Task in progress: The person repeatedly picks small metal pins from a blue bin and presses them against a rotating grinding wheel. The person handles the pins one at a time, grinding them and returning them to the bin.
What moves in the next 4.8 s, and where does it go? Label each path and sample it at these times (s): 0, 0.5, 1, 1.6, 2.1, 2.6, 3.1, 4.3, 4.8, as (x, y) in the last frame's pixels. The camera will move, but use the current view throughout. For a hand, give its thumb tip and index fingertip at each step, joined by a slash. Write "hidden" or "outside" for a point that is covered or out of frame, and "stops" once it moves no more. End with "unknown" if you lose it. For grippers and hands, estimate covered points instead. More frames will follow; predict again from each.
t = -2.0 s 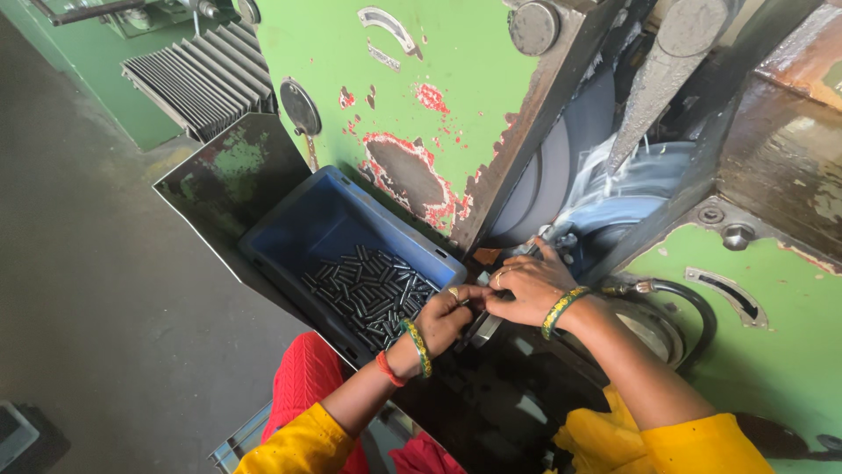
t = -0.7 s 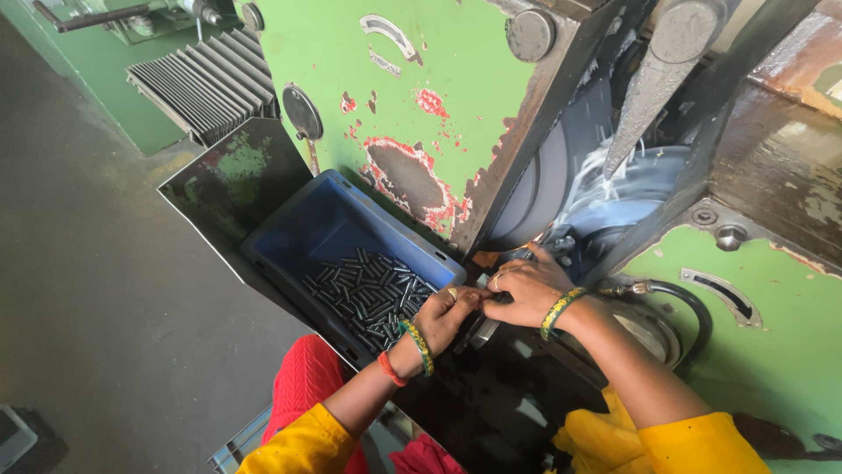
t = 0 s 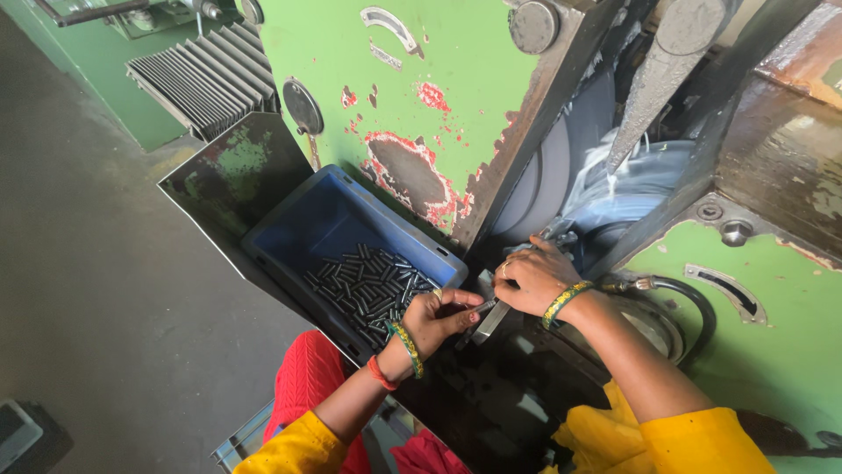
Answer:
left hand: (475, 319)/(479, 303) (480, 295)/(488, 291) (426, 275)/(423, 270) (383, 331)/(372, 326) (385, 341)/(377, 337) (384, 341)/(377, 337) (387, 345)/(381, 339) (486, 309)/(482, 297) (477, 284)/(487, 292)
right hand: (500, 290)/(505, 289) (492, 307)/(498, 286) (494, 299)/(501, 292) (493, 296)/(499, 291) (493, 297)/(499, 293) (494, 295)/(501, 293) (493, 295)/(500, 293) (500, 284)/(506, 278) (484, 308)/(496, 293)

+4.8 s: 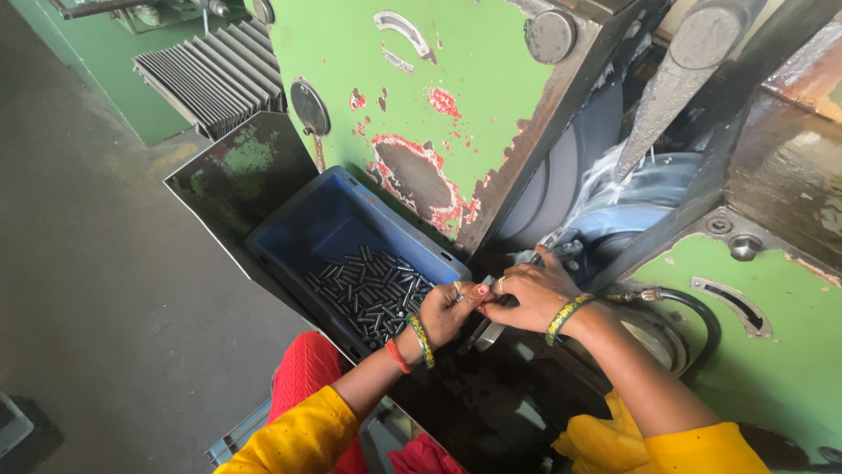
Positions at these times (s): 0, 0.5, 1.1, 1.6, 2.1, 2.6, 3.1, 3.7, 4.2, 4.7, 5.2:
handful of small metal pins: (463, 296) (424, 288) (465, 307) (474, 293) (436, 297) (437, 299) (449, 297) (466, 308) (475, 299) (469, 292) (481, 309)
left hand: (482, 290)/(492, 298) (430, 295)/(433, 270) (484, 304)/(483, 300) (480, 282)/(491, 303) (437, 286)/(437, 273) (434, 278)/(451, 274) (473, 289)/(470, 294) (481, 313)/(484, 300) (480, 295)/(493, 296) (467, 303)/(476, 272) (484, 319)/(488, 305)
right hand: (489, 314)/(501, 300) (503, 296)/(507, 292) (507, 293)/(512, 292) (499, 302)/(498, 286) (498, 302)/(506, 294) (501, 299)/(506, 294) (505, 296)/(511, 293) (507, 293)/(513, 291) (494, 319)/(496, 293) (505, 297)/(509, 292) (508, 291)/(514, 289)

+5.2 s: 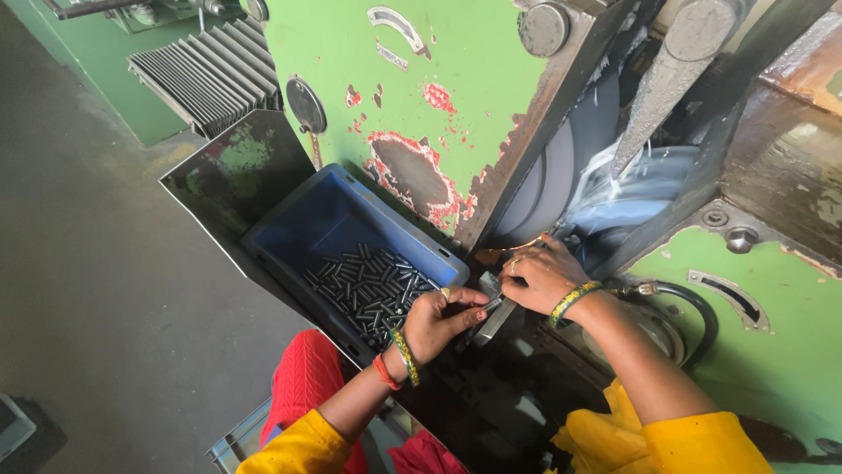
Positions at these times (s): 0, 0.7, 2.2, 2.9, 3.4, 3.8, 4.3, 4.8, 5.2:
handful of small metal pins: hidden hidden hidden hidden hidden (412, 287) (432, 292) (472, 291) (479, 275)
left hand: (481, 316)/(485, 302) (482, 281)/(494, 286) (390, 328)/(405, 288) (379, 323)/(400, 309) (386, 320)/(405, 288) (418, 301)/(415, 294) (436, 284)/(440, 281) (490, 307)/(490, 293) (500, 285)/(494, 268)
right hand: (506, 287)/(512, 285) (496, 304)/(504, 283) (500, 292)/(505, 287) (502, 289)/(504, 286) (501, 290)/(503, 285) (502, 289)/(504, 287) (502, 288)/(506, 287) (504, 285)/(508, 280) (490, 311)/(511, 294)

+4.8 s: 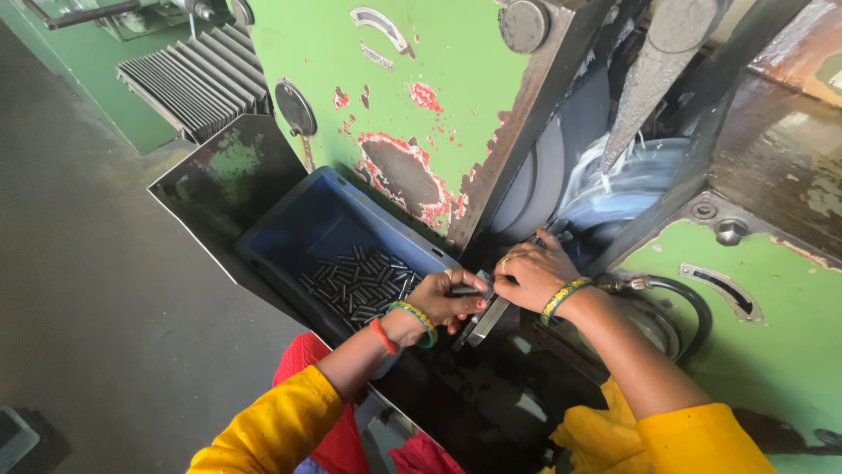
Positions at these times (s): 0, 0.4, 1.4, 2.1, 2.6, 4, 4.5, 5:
handful of small metal pins: (467, 291) (474, 275) (470, 305) (474, 287) (456, 289) hidden hidden hidden
left hand: (485, 307)/(485, 293) (495, 284)/(488, 268) (469, 310)/(476, 297) (469, 287)/(485, 290) (455, 302)/(462, 271) (485, 294)/(481, 261) (410, 255)/(391, 249) (367, 313)/(371, 291)
right hand: (499, 284)/(503, 279) (485, 311)/(506, 293) (498, 285)/(502, 283) (488, 304)/(495, 285) (495, 290)/(500, 284) (490, 302)/(497, 279) (497, 290)/(500, 287) (497, 286)/(501, 284)

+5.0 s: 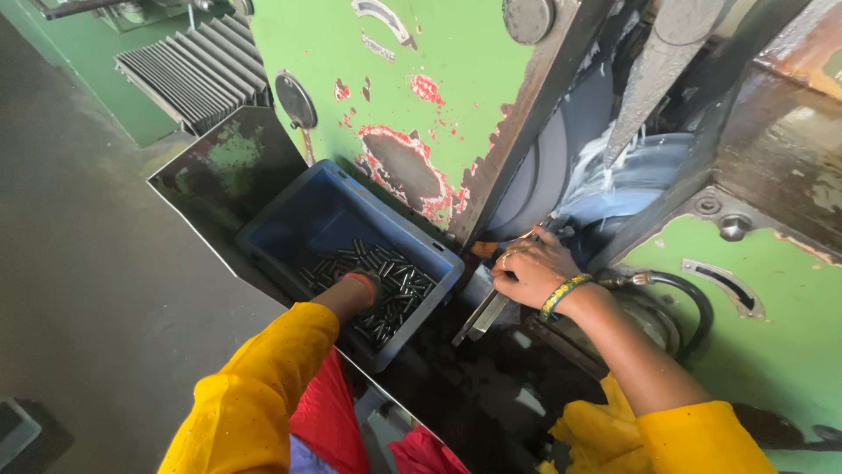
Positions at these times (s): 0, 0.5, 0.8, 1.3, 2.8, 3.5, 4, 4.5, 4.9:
handful of small metal pins: hidden hidden hidden (406, 286) (468, 282) (467, 292) (460, 288) (459, 292) (471, 293)
left hand: (367, 308)/(371, 286) (369, 320)/(373, 283) (371, 318)/(378, 293) (412, 266)/(411, 269) (462, 287)/(476, 276) (468, 300)/(480, 289) (462, 289)/(473, 271) (457, 283)/(462, 293) (475, 300)/(485, 284)

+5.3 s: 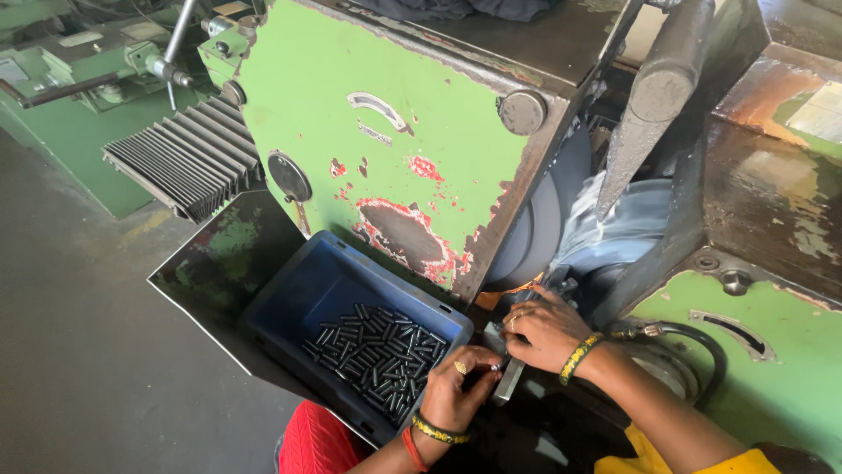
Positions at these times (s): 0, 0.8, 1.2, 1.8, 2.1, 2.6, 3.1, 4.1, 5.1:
handful of small metal pins: hidden hidden hidden hidden hidden (427, 344) (414, 342) (461, 353) (490, 341)
left hand: (497, 376)/(495, 360) (493, 369)/(482, 342) (427, 350)/(421, 316) (410, 361)/(414, 348) (412, 362)/(416, 343) (430, 358)/(439, 348) (407, 360)/(413, 352) (453, 357)/(456, 348) (495, 345)/(501, 343)

